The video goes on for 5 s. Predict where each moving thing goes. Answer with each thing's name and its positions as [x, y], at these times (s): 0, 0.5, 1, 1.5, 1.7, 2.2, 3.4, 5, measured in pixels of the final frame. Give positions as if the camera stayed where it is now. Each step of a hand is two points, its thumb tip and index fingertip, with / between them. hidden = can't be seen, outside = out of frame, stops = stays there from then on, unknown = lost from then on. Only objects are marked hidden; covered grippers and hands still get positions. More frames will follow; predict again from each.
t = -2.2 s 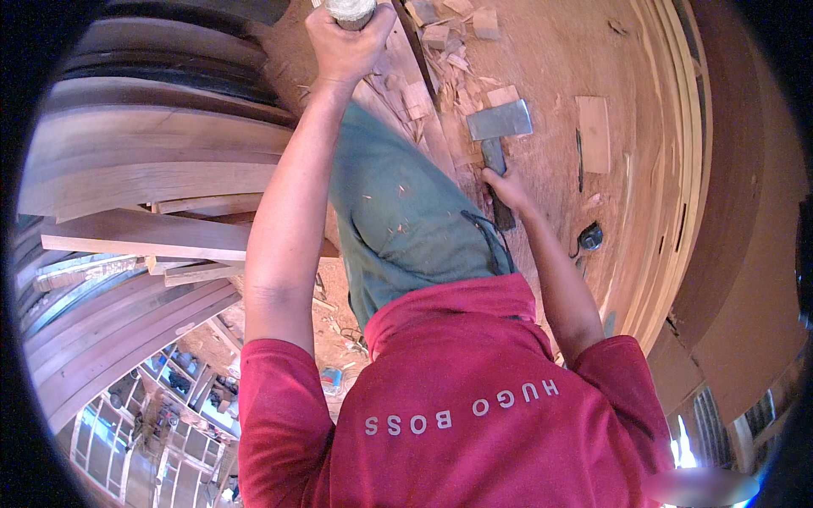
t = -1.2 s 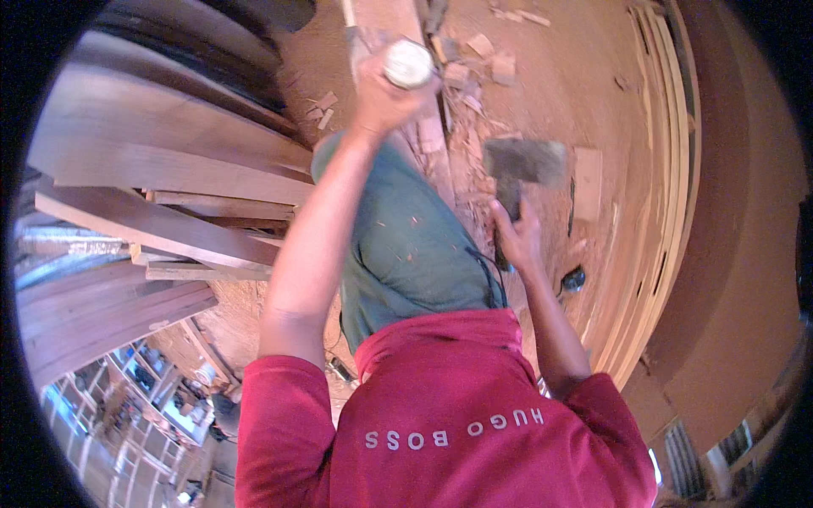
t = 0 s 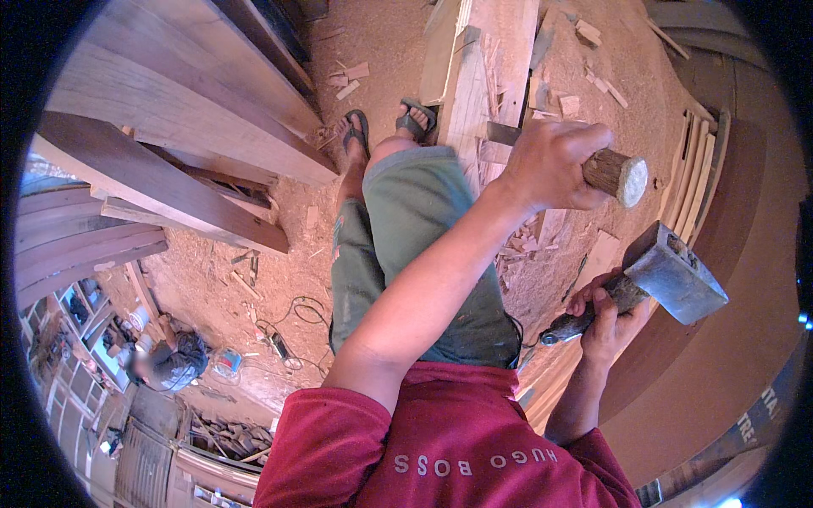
wooden-handled chisel: [602, 170] [597, 173] [580, 170] [621, 181] [598, 181] [589, 187] [574, 182] [587, 164]
short-handled steel hatchet: [648, 282] [681, 297] [647, 253] [682, 288] [668, 285] [653, 276] [658, 302] [637, 284]
left hand: [602, 190]/[595, 152] [590, 191]/[592, 154] [587, 189]/[587, 154] [613, 199]/[618, 158] [595, 194]/[599, 159] [587, 199]/[588, 168] [580, 194]/[580, 162] [590, 181]/[588, 147]
right hand: [600, 287]/[615, 276] [641, 284]/[646, 278] [622, 278]/[631, 273] [637, 286]/[644, 280] [626, 283]/[634, 278] [608, 281]/[618, 275] [614, 301]/[626, 285] [595, 285]/[601, 282]

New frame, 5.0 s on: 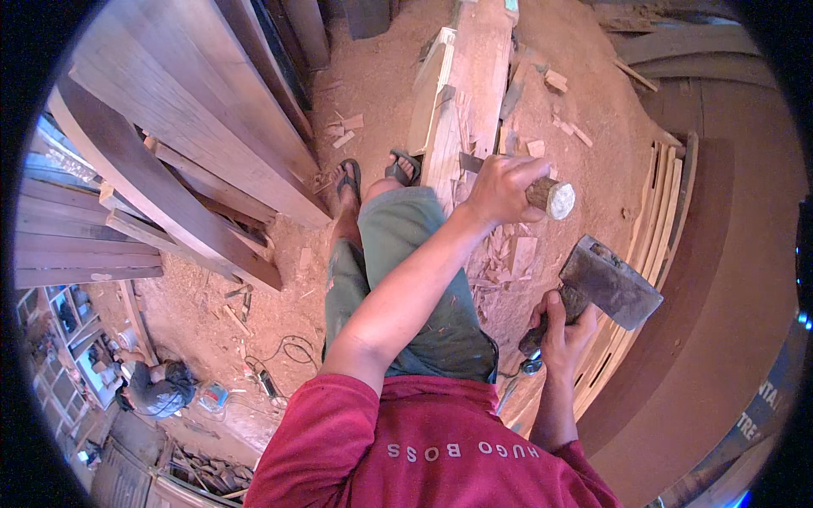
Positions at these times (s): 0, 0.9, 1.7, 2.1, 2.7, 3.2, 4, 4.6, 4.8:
wooden-handled chisel: [540, 193] [525, 190] [550, 194] [543, 190] [534, 194] [525, 186] [519, 185] [567, 190] [540, 180]
short-handled steel hatchet: [593, 288] [614, 268] [611, 284] [591, 276] [588, 276] [584, 250] [658, 377] [604, 278] [587, 275]
left hand: [545, 207]/[539, 178] [536, 204]/[531, 180] [550, 211]/[550, 176] [546, 207]/[542, 171] [536, 212]/[544, 168] [530, 205]/[536, 166] [528, 198]/[526, 170] [571, 196]/[567, 163] [545, 195]/[542, 163]
right hand: [555, 293]/[561, 291] [575, 283]/[584, 273] [570, 285]/[575, 286] [551, 282]/[556, 280] [550, 282]/[558, 280] [555, 264]/[566, 263] [609, 322]/[605, 314] [566, 284]/[571, 277] [550, 283]/[554, 279]

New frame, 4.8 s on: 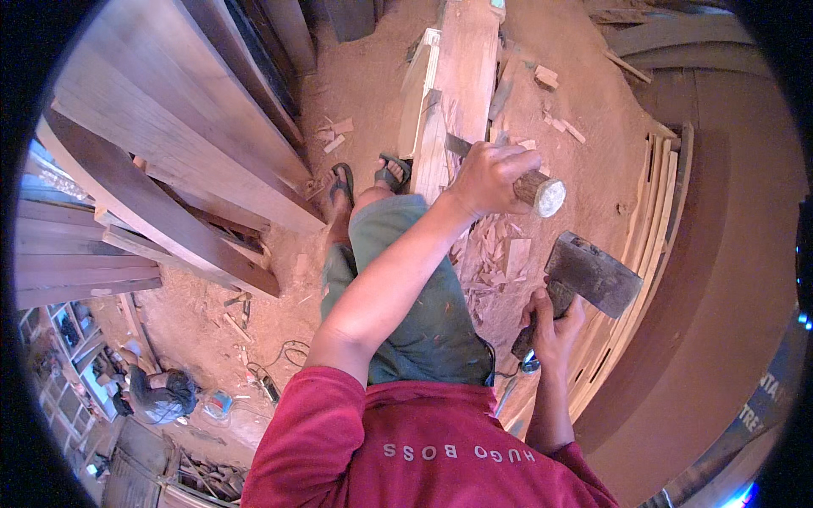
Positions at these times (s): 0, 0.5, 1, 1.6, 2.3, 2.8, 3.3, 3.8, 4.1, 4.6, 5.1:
wooden-handled chisel: [528, 187] [519, 194] [517, 192] [511, 189] [525, 147] [537, 170] [529, 177] [527, 174] [518, 173] [555, 202] [526, 171]
short-handled steel hatchet: [579, 281] [565, 277] [616, 295] [676, 406] [596, 266] [591, 278] [581, 268] [626, 267] [645, 301] [605, 266] [593, 270]
left hand: [534, 201]/[530, 169] [518, 207]/[523, 172] [526, 204]/[519, 174] [523, 195]/[511, 175] [534, 158]/[528, 128] [544, 185]/[533, 150] [537, 191]/[525, 158] [531, 186]/[525, 154] [526, 183]/[519, 159] [546, 200]/[544, 165] [535, 186]/[521, 153]
right hand: [541, 290]/[546, 285] [527, 288]/[531, 289] [562, 287]/[566, 285] [621, 338]/[613, 317] [553, 281]/[559, 272] [550, 279]/[553, 274] [541, 272]/[544, 264] [575, 258]/[576, 253] [560, 264]/[562, 257] [563, 267]/[566, 263] [548, 271]/[553, 261]

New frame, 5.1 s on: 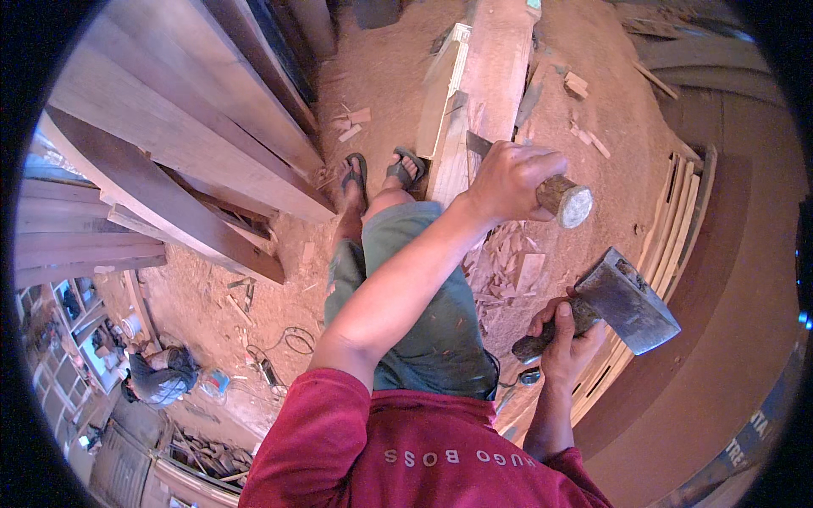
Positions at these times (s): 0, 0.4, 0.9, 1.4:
wooden-handled chisel: [553, 194] [546, 192] [544, 187] [532, 176]
short-handled steel hatchet: [608, 306] [600, 302] [597, 267] [593, 251]
left hand: [561, 211]/[551, 176] [552, 208]/[547, 173] [548, 204]/[547, 171] [544, 192]/[544, 162]
right hand: [562, 302]/[569, 290] [555, 300]/[562, 287] [564, 282]/[577, 274] [551, 279]/[569, 275]

